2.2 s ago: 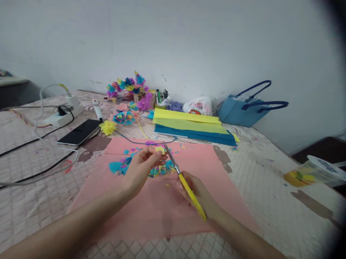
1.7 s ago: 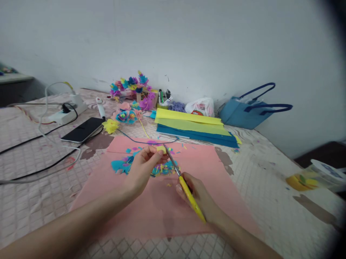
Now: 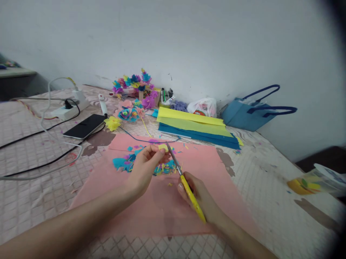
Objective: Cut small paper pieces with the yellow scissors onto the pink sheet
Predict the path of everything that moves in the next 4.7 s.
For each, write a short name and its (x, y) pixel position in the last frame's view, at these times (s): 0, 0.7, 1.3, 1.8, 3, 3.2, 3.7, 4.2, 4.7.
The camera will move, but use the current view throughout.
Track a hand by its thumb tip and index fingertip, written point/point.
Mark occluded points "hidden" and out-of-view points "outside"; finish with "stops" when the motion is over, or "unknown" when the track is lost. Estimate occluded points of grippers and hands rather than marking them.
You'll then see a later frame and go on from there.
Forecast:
yellow and red scissors: (183, 178) (182, 178) (184, 176) (200, 166) (186, 178) (186, 178) (186, 179) (185, 179) (187, 175)
small yellow paper piece: (163, 147) (163, 147) (164, 150) (179, 171) (163, 148) (163, 148) (162, 149) (162, 149) (165, 151)
left hand: (166, 150)/(162, 155) (166, 149)/(163, 154) (168, 152)/(164, 157) (182, 172)/(174, 176) (169, 150)/(163, 155) (168, 151)/(163, 155) (169, 151)/(163, 155) (168, 150)/(163, 155) (170, 154)/(165, 158)
right hand: (174, 186)/(183, 189) (173, 186)/(183, 189) (176, 183)/(184, 189) (182, 177)/(187, 175) (180, 186)/(186, 188) (181, 188)/(186, 189) (181, 187)/(186, 190) (182, 189)/(186, 190) (181, 182)/(186, 187)

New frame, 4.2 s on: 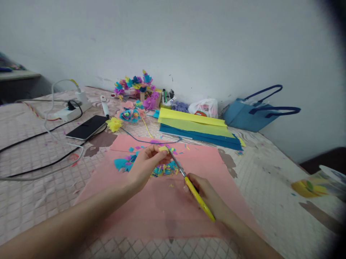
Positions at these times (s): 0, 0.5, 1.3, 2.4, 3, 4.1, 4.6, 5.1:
yellow and red scissors: (187, 180) (189, 176) (197, 168) (196, 169) (186, 181) stops
small yellow paper piece: (163, 150) (166, 152) (182, 178) (179, 172) (166, 151) stops
left hand: (170, 151)/(164, 156) (172, 155)/(167, 159) (185, 185)/(185, 177) (183, 174)/(176, 178) (171, 150)/(167, 157) (169, 148)/(166, 153) (169, 149)/(165, 153) (169, 150)/(163, 153)
right hand: (184, 190)/(188, 191) (183, 183)/(187, 189) (185, 181)/(187, 177) (190, 175)/(189, 180) (178, 189)/(186, 191) (184, 191)/(184, 191) (183, 186)/(187, 191) (182, 188)/(191, 193)

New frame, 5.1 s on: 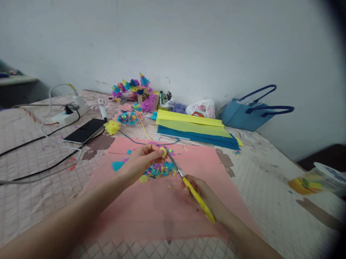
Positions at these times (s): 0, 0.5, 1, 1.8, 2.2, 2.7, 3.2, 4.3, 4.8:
yellow and red scissors: (185, 181) (185, 180) (185, 180) (185, 178) (189, 173) (196, 167) (196, 166) (184, 180) (184, 179)
small yellow paper piece: (163, 151) (163, 151) (163, 151) (164, 154) (169, 163) (175, 171) (176, 171) (164, 150) (163, 149)
left hand: (166, 152)/(160, 155) (166, 151)/(160, 154) (165, 151)/(160, 154) (167, 153)/(162, 155) (173, 162)/(167, 163) (178, 169)/(174, 173) (178, 170)/(173, 173) (165, 150)/(163, 153) (164, 149)/(160, 151)
right hand: (179, 189)/(188, 194) (183, 190)/(187, 193) (184, 189)/(186, 193) (182, 183)/(184, 192) (181, 182)/(183, 190) (177, 177)/(183, 174) (183, 173)/(185, 178) (178, 191)/(186, 190) (181, 189)/(186, 190)

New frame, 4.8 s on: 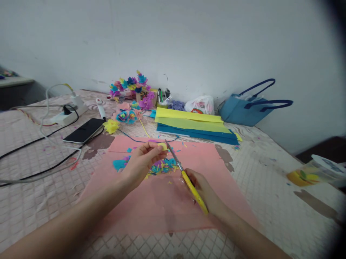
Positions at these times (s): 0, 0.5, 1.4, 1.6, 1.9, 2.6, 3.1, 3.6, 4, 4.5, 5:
yellow and red scissors: (184, 174) (187, 169) (190, 162) (191, 161) (191, 161) (186, 163) (190, 159) (192, 160) (191, 159) (189, 161) (190, 162)
small yellow paper piece: hidden hidden hidden hidden hidden (159, 154) (173, 170) (177, 174) (178, 175) (177, 173) (177, 171)
left hand: (163, 146)/(160, 148) (148, 147)/(148, 147) (163, 154)/(165, 158) (163, 154)/(163, 156) (162, 153)/(162, 155) (160, 150)/(164, 148) (172, 164)/(178, 170) (175, 169)/(182, 169) (182, 173)/(177, 176) (181, 172)/(175, 175) (180, 170)/(173, 172)
right hand: (181, 184)/(186, 185) (184, 176)/(188, 179) (190, 161)/(185, 175) (191, 160)/(186, 174) (191, 158)/(186, 172) (186, 163)/(182, 176) (184, 165)/(183, 170) (180, 175)/(184, 171) stops

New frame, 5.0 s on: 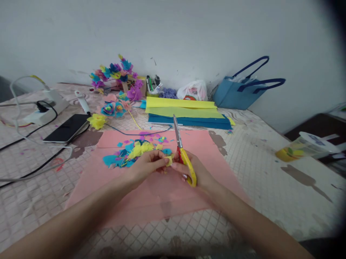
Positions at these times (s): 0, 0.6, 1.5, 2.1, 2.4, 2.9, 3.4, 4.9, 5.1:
yellow and red scissors: (182, 150) (182, 150) (182, 150) (175, 162) (174, 164) (173, 164) (173, 163) (178, 155) (177, 155)
small yellow paper piece: (169, 161) (169, 162) (170, 164) (152, 136) (152, 136) (152, 136) (152, 135) (168, 167) (169, 173)
left hand: (172, 160)/(166, 163) (173, 160)/(166, 163) (173, 165)/(167, 169) (154, 137)/(150, 142) (154, 136)/(152, 143) (153, 136)/(152, 142) (154, 136)/(153, 142) (171, 171)/(170, 162) (170, 174)/(173, 163)
right hand: (171, 167)/(177, 160) (171, 166)/(177, 160) (173, 162)/(177, 160) (168, 172)/(173, 172) (166, 174)/(171, 172) (165, 173)/(172, 172) (166, 173)/(172, 173) (169, 170)/(174, 165) (168, 171)/(175, 165)

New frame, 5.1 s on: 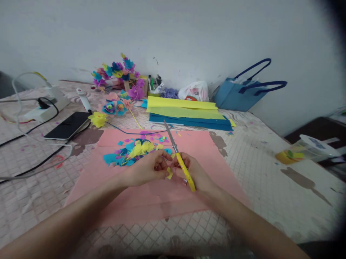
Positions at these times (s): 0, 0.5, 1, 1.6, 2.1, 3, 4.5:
yellow and red scissors: (178, 155) (186, 149) (185, 149) (187, 150) stops
small yellow paper piece: (170, 173) (173, 165) (174, 165) (173, 164) (173, 164) stops
left hand: (171, 173)/(174, 163) (171, 172)/(177, 167) (171, 167)/(173, 169) (176, 167)/(171, 168) (177, 167)/(170, 163) (175, 167)/(171, 163) (176, 168)/(171, 172)
right hand: (169, 171)/(176, 165) (175, 162)/(182, 160) (175, 163)/(180, 160) (174, 162)/(181, 160) (174, 163)/(181, 161) (173, 163)/(180, 161) (175, 160)/(181, 161)

